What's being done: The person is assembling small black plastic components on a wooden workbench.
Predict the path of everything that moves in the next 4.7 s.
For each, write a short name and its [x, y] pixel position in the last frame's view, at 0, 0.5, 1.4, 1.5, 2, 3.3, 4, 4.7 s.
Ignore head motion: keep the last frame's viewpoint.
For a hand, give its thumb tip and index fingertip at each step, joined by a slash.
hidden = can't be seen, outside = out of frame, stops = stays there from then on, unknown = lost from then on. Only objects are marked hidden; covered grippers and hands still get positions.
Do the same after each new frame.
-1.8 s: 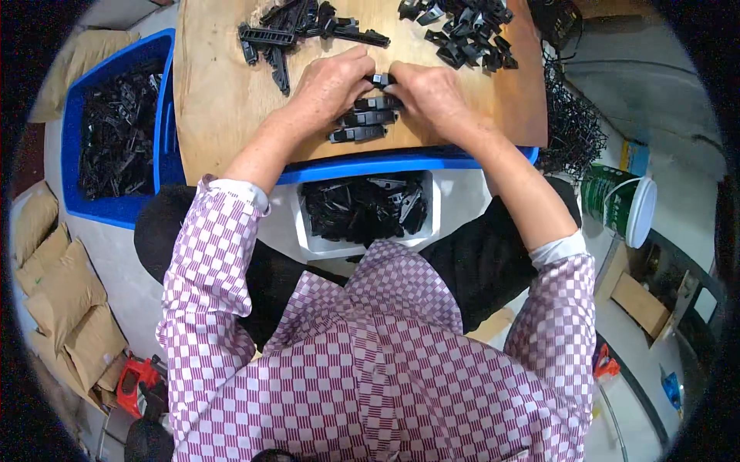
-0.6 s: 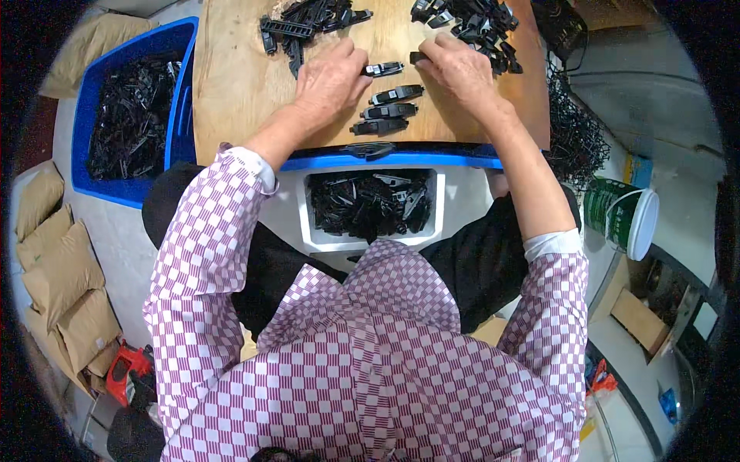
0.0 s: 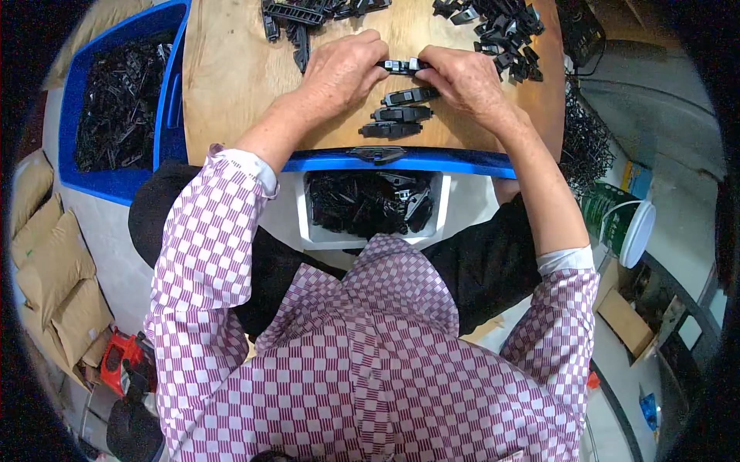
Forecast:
plywood work board: [373, 64] [373, 64] [373, 64] [373, 64] [396, 54] [395, 103] stops
bunch of long black plastic parts: [314, 14] [314, 14] [314, 14] [314, 14] [314, 14] [344, 33] [345, 55] [345, 55]
long black latch with metal insert: hidden hidden hidden hidden hidden [303, 86] [322, 95] [366, 101]
small black plastic cap: hidden hidden hidden hidden hidden [469, 85] [471, 89] [418, 109]
left hand: [383, 71]/[378, 63] [378, 80]/[377, 67] [316, 36]/[311, 23] [330, 53]/[337, 26] [209, 52]/[198, 58] [369, 21]/[359, 2] [316, 104]/[311, 92] [333, 101]/[330, 92]
right hand: [421, 73]/[426, 63] [405, 81]/[410, 66] [506, 81]/[507, 61] [544, 81]/[551, 64] [546, 102]/[556, 109] [477, 93]/[481, 83] [475, 73]/[484, 74] [431, 115]/[433, 104]

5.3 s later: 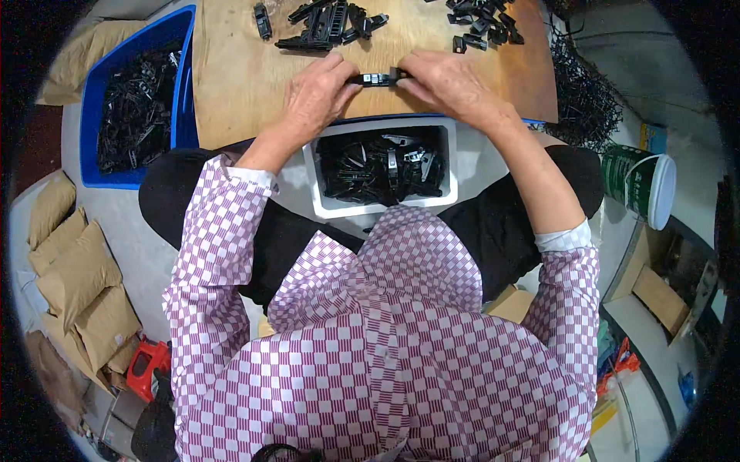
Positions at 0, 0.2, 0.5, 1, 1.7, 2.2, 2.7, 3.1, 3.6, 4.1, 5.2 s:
long black latch with metal insert: [372, 80] [375, 81] [366, 79] [384, 103] stops
long black latch with metal insert: hidden hidden hidden [310, 38] [325, 65] [381, 76] [379, 78] [382, 80] [383, 77] [379, 76] [383, 82]
small black plastic cap: hidden hidden hidden [449, 38] [443, 60] [447, 71] [404, 73] [407, 79] [404, 77] [397, 75] [405, 84]
left hand: [354, 87]/[351, 75] [355, 88]/[352, 76] [355, 88]/[351, 79] [315, 42]/[307, 25] [313, 70]/[305, 56] [363, 80]/[362, 68] [365, 84]/[363, 72] [367, 88]/[365, 77] [369, 89]/[366, 78] [363, 84]/[360, 76] unknown
right hand: [408, 79]/[413, 66] [406, 86]/[413, 75] [384, 90]/[392, 78] [450, 46]/[461, 43] [451, 66]/[448, 51] [459, 78]/[456, 65] [402, 75]/[403, 60] [410, 84]/[412, 69] [403, 84]/[411, 71] [402, 85]/[406, 72] [407, 84]/[414, 72]

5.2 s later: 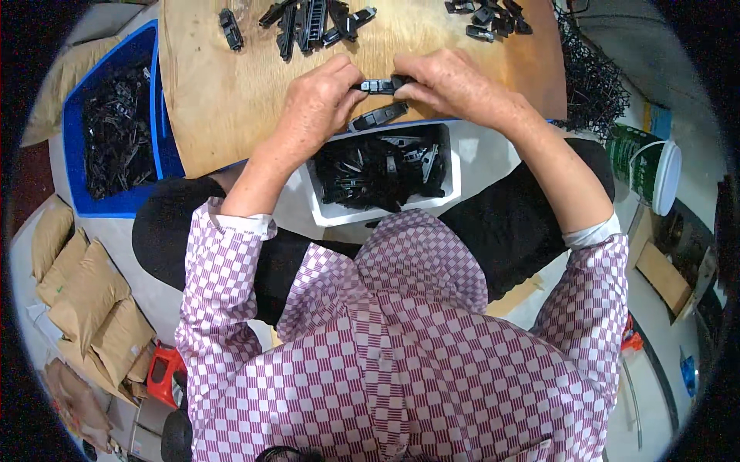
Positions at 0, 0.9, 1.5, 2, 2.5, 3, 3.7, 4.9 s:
long black latch with metal insert: [376, 87] [384, 109] [384, 112] [384, 112] [384, 112] [384, 112] [384, 112] hidden
long black latch with metal insert: hidden hidden [372, 28] [376, 65] [372, 68] [379, 70] [379, 70] hidden
small black plastic cap: hidden hidden [439, 27] [423, 47] hidden hidden hidden hidden
long black latch with metal insert: hidden hidden hidden [357, 24] [357, 24] [363, 22] [393, 33] [396, 110]
small black plastic cap: hidden hidden hidden hidden hidden [504, 3] [462, 36] hidden
right hand: [402, 83]/[409, 68] [407, 76]/[408, 60] [439, 38]/[441, 24] [427, 57]/[435, 43] [394, 71]/[406, 59] [488, 30]/[492, 17] [455, 43]/[465, 32] [518, 12]/outside

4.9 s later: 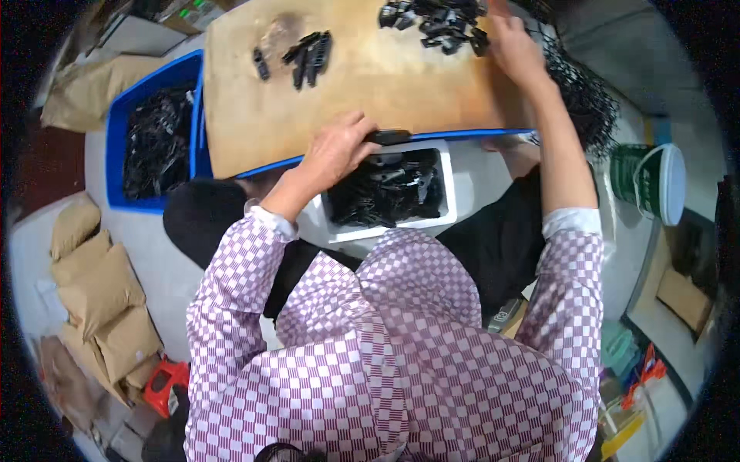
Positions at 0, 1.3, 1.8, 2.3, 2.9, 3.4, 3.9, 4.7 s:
long black latch with metal insert: hidden [349, 59] [372, 88] [370, 95] stops
small black plastic cap: hidden [432, 71] [419, 76] [401, 93] [398, 97] hidden hidden hidden
long black latch with metal insert: hidden hidden [312, 64] [312, 64] [312, 64] [312, 64] [327, 63] [347, 64]
left hand: [368, 139]/[366, 127] [343, 74]/[341, 64] [356, 86]/[362, 76] [360, 98]/[358, 90] [363, 103]/[359, 94] [345, 94]/[337, 85] [330, 77]/[326, 67] [339, 68]/[339, 59]
right hand: [489, 41]/[488, 27] [430, 79]/[440, 68] [416, 84]/[426, 75] [403, 99]/[410, 89] [398, 105]/[407, 94] [405, 59]/[407, 48] [435, 40]/[428, 32] [394, 72]/[396, 61]

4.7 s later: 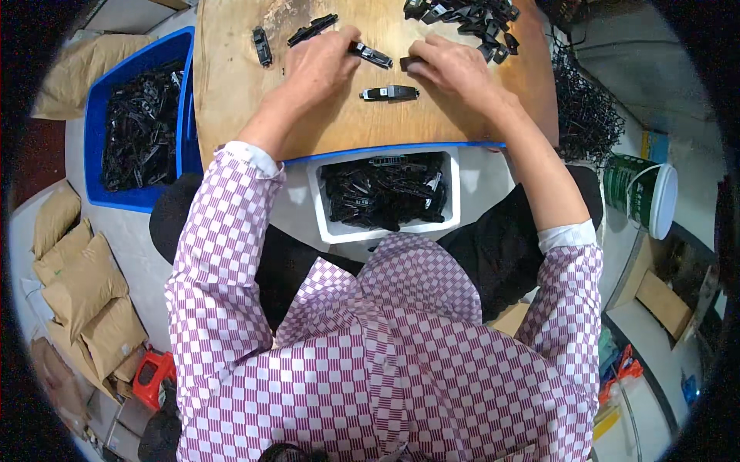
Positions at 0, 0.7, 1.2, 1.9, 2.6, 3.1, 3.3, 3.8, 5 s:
long black latch with metal insert: [370, 54] [379, 51] [381, 78] stops
long black latch with metal insert: [306, 54] [306, 54] [306, 54] [358, 50] [368, 56] [380, 56] [376, 54] [369, 54] [380, 56]
small black plastic cap: hidden hidden hidden [461, 59] [465, 59] [402, 54] [401, 57] hidden hidden
left hand: [356, 55]/[355, 44] [362, 57]/[359, 48] [353, 85]/[347, 75] [336, 70]/[334, 60] [344, 67]/[341, 58] [365, 67]/[365, 57] [362, 68]/[360, 59] [357, 60]/[354, 53] [357, 54]/[355, 43]
right hand: [416, 66]/[417, 55] [396, 61]/[406, 55] [477, 52]/[470, 34] [464, 47]/[470, 42] [470, 55]/[471, 43] [410, 62]/[415, 54] [410, 65]/[414, 57] [386, 58]/[384, 51] [382, 51]/[391, 41]

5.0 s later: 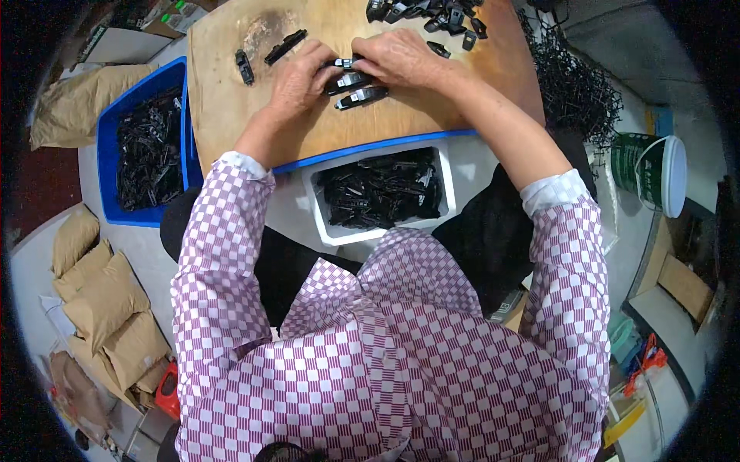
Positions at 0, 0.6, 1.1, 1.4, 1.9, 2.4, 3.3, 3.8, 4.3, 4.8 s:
long black latch with metal insert: [343, 64] [285, 95] [274, 105] [282, 104] [305, 93] [303, 90] [336, 62] [364, 62] [352, 62] [358, 65]
small black plastic cap: [438, 50] [438, 50] [438, 50] [438, 50] [438, 50] [438, 50] [427, 46] [390, 48] [367, 58] [380, 57]
left hand: [334, 65]/[331, 54] [286, 69]/[310, 88] [255, 71]/[298, 91] [256, 74]/[303, 96] [315, 83]/[335, 108] [320, 76]/[331, 93] [329, 40]/[335, 46] [355, 65]/[350, 54] [354, 70]/[349, 61] [348, 71]/[344, 64]
right hand: [356, 59]/[364, 48] [294, 99]/[302, 109] [306, 103]/[310, 108] [311, 124]/[313, 114] [325, 121]/[330, 119] [330, 111]/[335, 111] [415, 52]/[421, 49] [392, 54]/[395, 42] [368, 67]/[378, 56] [384, 61]/[391, 51]

